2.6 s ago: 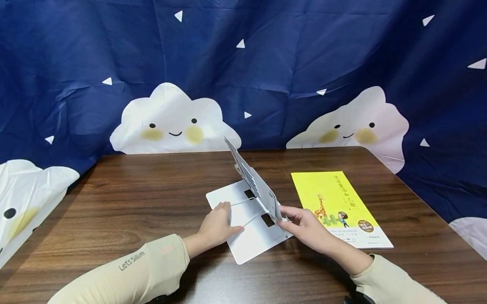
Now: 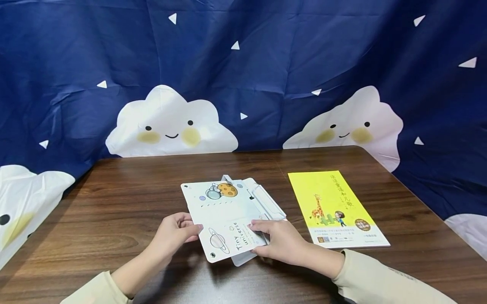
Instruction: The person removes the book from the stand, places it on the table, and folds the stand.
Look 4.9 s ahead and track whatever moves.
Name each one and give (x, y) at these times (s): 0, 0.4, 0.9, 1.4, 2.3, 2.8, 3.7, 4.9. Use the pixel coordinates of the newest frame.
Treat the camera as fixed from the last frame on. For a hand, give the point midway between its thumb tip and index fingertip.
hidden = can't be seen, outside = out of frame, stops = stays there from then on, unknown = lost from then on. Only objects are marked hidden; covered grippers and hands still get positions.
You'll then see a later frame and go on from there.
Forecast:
white folding book stand with space cartoons: (231, 218) (233, 223) (233, 225) (234, 225) (234, 225) (234, 225) (239, 215) (239, 209)
left hand: (207, 223) (204, 233) (203, 241) (204, 244) (203, 244) (203, 243) (203, 226) (205, 213)
right hand: (255, 238) (254, 241) (254, 245) (255, 246) (279, 228) (283, 225) (286, 227) (287, 226)

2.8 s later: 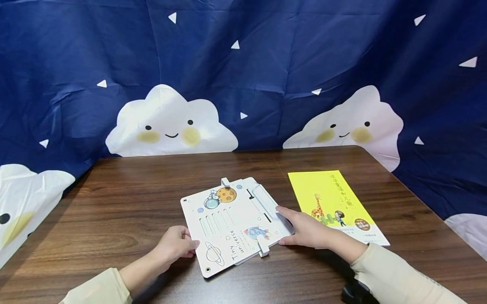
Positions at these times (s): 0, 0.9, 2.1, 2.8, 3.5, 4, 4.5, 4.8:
white folding book stand with space cartoons: (234, 225) (239, 215) (239, 209) stops
left hand: (203, 243) (202, 225) (205, 212) stops
right hand: (283, 225) (286, 227) (287, 226) (282, 224) (280, 226) (261, 232) (250, 236) (251, 234)

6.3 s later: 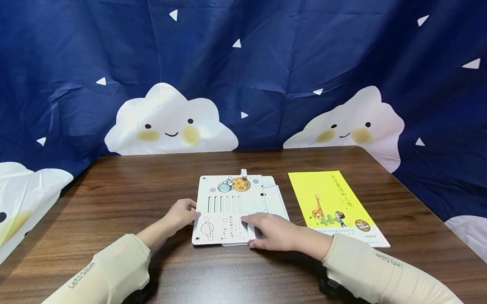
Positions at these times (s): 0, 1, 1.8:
right hand: (250, 230) (246, 176) (247, 176)

